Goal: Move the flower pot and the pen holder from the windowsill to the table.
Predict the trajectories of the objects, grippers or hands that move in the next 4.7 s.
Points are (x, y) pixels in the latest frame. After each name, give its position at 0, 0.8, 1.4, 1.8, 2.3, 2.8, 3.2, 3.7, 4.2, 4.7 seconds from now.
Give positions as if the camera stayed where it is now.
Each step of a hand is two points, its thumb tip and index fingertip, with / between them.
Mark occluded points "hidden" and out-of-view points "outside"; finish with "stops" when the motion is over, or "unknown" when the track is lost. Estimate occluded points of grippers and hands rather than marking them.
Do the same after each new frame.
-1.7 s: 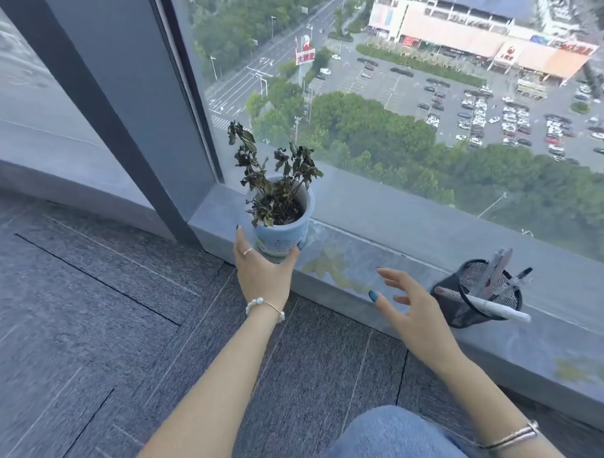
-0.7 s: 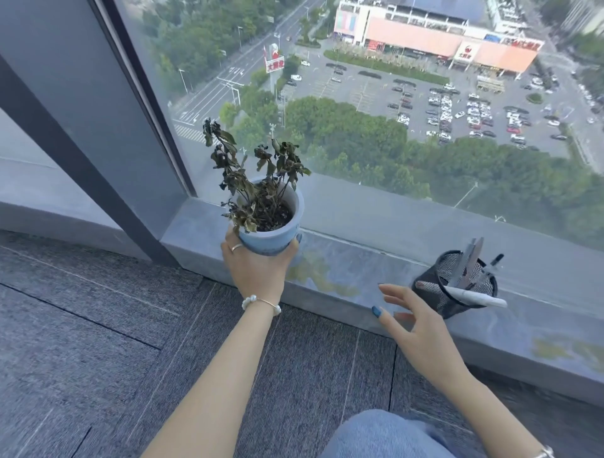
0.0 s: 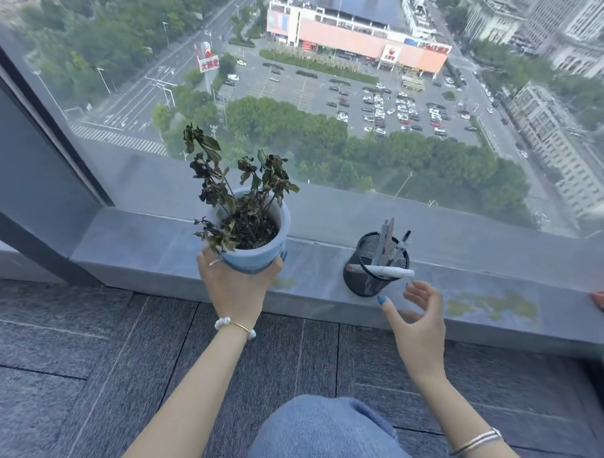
blue flower pot with wilted plant: (252, 234) (271, 248) (251, 231) (136, 105) hidden hidden hidden hidden hidden hidden
black mesh pen holder with pens: (376, 265) (379, 269) (339, 243) (332, 147) hidden hidden hidden hidden hidden hidden
left hand: (282, 257)/(233, 235) (299, 273)/(257, 249) (284, 258)/(230, 230) (218, 158)/(123, 136) unknown
right hand: (381, 299)/(407, 282) (352, 274)/(381, 272) (311, 255)/(350, 239) (283, 185)/(347, 161) unknown

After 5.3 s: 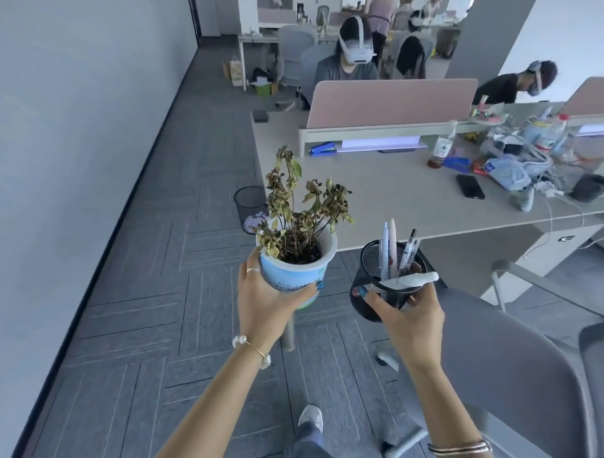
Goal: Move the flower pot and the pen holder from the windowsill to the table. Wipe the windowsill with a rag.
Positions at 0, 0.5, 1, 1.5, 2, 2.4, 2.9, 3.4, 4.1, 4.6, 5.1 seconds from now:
blue flower pot with wilted plant: (297, 259) (311, 182) (302, 176) (304, 171) (301, 171) (302, 177) (302, 176) (302, 176) hidden hidden hidden
black mesh pen holder with pens: (388, 280) (366, 197) (347, 190) (333, 190) (332, 193) (331, 192) (330, 193) (330, 193) hidden hidden hidden
left hand: (315, 287)/(278, 246) (325, 199)/(299, 180) (311, 190)/(296, 176) (308, 186)/(301, 167) (306, 185)/(301, 171) (304, 193)/(300, 177) (300, 203)/(295, 198) (358, 217)/(361, 214) outside outside unknown
right hand: (367, 293)/(394, 274) (350, 207)/(373, 195) (332, 197)/(353, 188) (322, 198)/(342, 192) (319, 201)/(342, 196) (316, 201)/(347, 197) (321, 203)/(348, 203) (362, 230)/(372, 233) outside unknown

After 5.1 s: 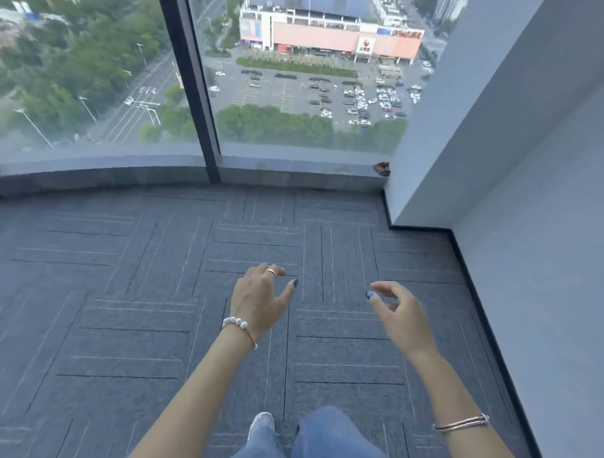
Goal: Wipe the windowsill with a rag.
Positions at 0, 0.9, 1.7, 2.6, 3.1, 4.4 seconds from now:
left hand: (294, 281)/(282, 272) (361, 131)/(353, 133) (354, 109)/(348, 112) (334, 133)/(329, 135) (327, 148)/(322, 148) (320, 165)/(316, 165)
right hand: (370, 293)/(368, 286) (400, 134)/(399, 133) (383, 109)/(381, 110) (354, 131)/(356, 134) (342, 148)/(343, 149) (346, 162)/(347, 160)

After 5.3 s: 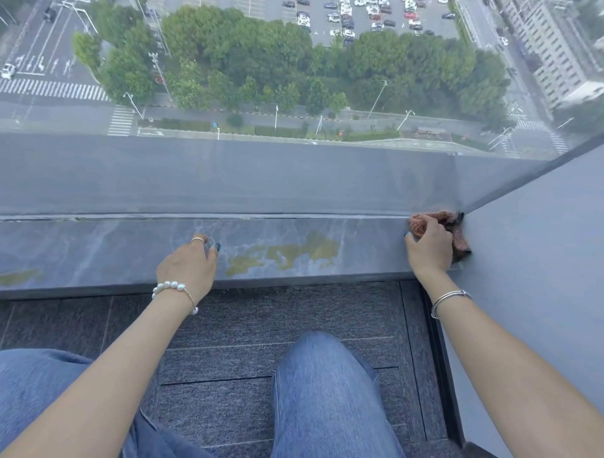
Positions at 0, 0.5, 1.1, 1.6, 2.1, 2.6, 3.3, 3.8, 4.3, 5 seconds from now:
reddish-brown rag: (442, 234) (450, 274) (378, 371) (228, 372) (241, 344) (356, 290) (494, 235) (430, 216) (271, 198) (324, 226)
left hand: (212, 240)/(202, 238) (208, 289)/(199, 279) (154, 379)/(155, 352) (74, 369)/(84, 337) (61, 349)/(67, 318) (108, 279)/(104, 262) (126, 232)/(133, 222) (154, 232)/(157, 225) (131, 221)/(136, 202) (169, 235)/(160, 211)
right hand: (412, 234)/(425, 221) (426, 280)/(424, 272) (331, 369)/(330, 351) (155, 395)/(162, 374) (216, 408)/(201, 394) (376, 362)/(361, 344) (515, 300)/(503, 279) (383, 268)/(370, 253) (199, 277)/(185, 274) (327, 280)/(306, 245)

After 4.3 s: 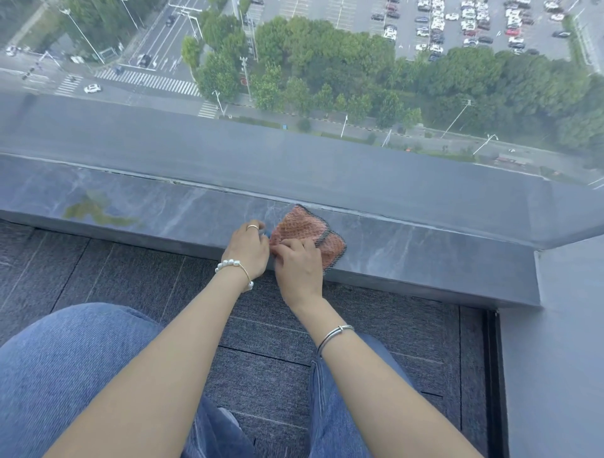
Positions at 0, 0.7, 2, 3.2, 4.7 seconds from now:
reddish-brown rag: (308, 237) (325, 250) (302, 236) (236, 235) (351, 240)
left hand: (261, 235)/(260, 227) (270, 241)/(266, 230) (226, 208)/(228, 193) (182, 216)/(191, 212) (249, 226)/(247, 217)
right hand: (280, 259)/(274, 257) (323, 270)/(319, 256) (288, 241)/(289, 238) (217, 243)/(218, 236) (334, 250)/(335, 243)

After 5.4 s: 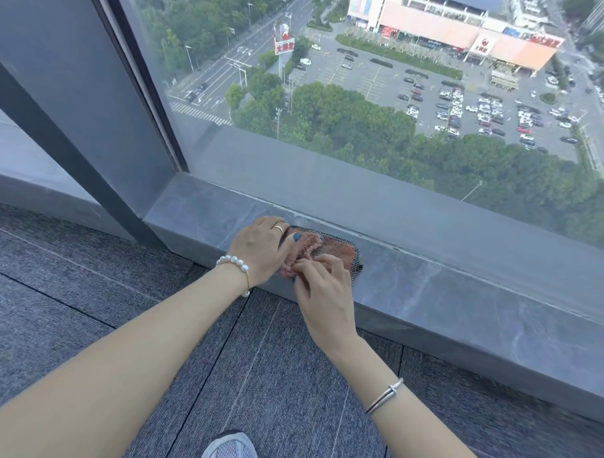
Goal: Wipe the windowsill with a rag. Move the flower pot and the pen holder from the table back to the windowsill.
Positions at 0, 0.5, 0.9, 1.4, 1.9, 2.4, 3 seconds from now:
reddish-brown rag: (320, 255) (350, 269) (365, 267) (367, 244) (403, 183) outside (187, 97)
left hand: (293, 235)/(286, 225) (280, 230)/(280, 222) (275, 222)/(274, 220) (305, 193)/(301, 193) (349, 109)/(341, 122) outside outside
right hand: (297, 276)/(296, 272) (351, 295)/(346, 289) (369, 284)/(365, 281) (389, 225)/(383, 225) (426, 155)/(418, 152) outside outside

